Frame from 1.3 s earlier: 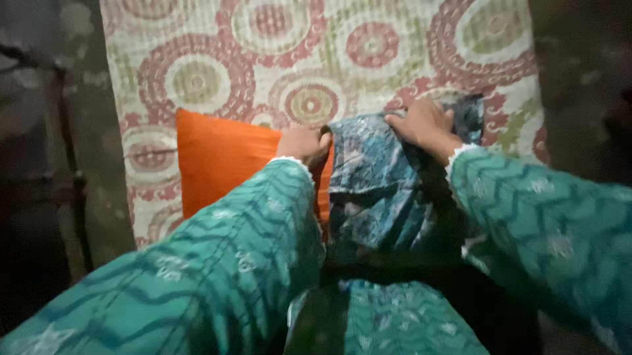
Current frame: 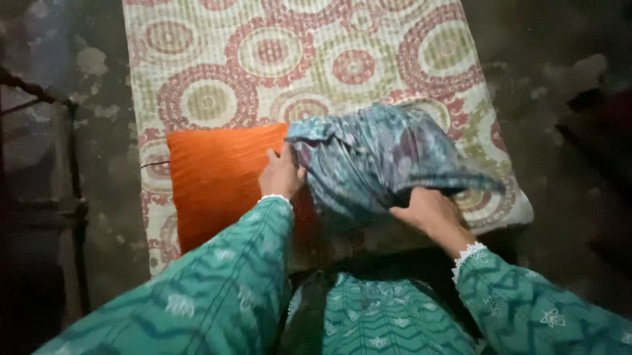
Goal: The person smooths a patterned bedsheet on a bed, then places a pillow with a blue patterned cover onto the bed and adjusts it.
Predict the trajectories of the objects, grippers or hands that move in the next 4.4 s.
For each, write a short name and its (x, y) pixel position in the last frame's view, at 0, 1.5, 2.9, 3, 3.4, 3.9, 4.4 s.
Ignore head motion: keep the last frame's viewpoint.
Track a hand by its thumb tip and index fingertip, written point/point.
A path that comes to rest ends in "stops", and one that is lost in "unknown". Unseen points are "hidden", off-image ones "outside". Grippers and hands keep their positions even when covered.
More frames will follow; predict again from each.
orange pillow: (252, 184) (289, 183) (285, 181) (283, 183) (281, 179) (286, 183) (348, 189)
blue patterned pillow cover: (375, 163) (409, 169) (412, 177) (419, 178) (438, 186) (416, 174) (436, 196)
left hand: (303, 169)/(288, 148) (413, 183)/(393, 173) (404, 177)/(378, 183) (409, 170)/(379, 182) (405, 175)/(378, 182) (411, 191)/(386, 197) (434, 222)/(392, 266)
right hand: (395, 213)/(418, 209) (399, 143)/(417, 129) (430, 140)/(432, 148) (455, 148)/(455, 153) (503, 178)/(494, 174) (429, 139)/(427, 144) (501, 176)/(497, 182)

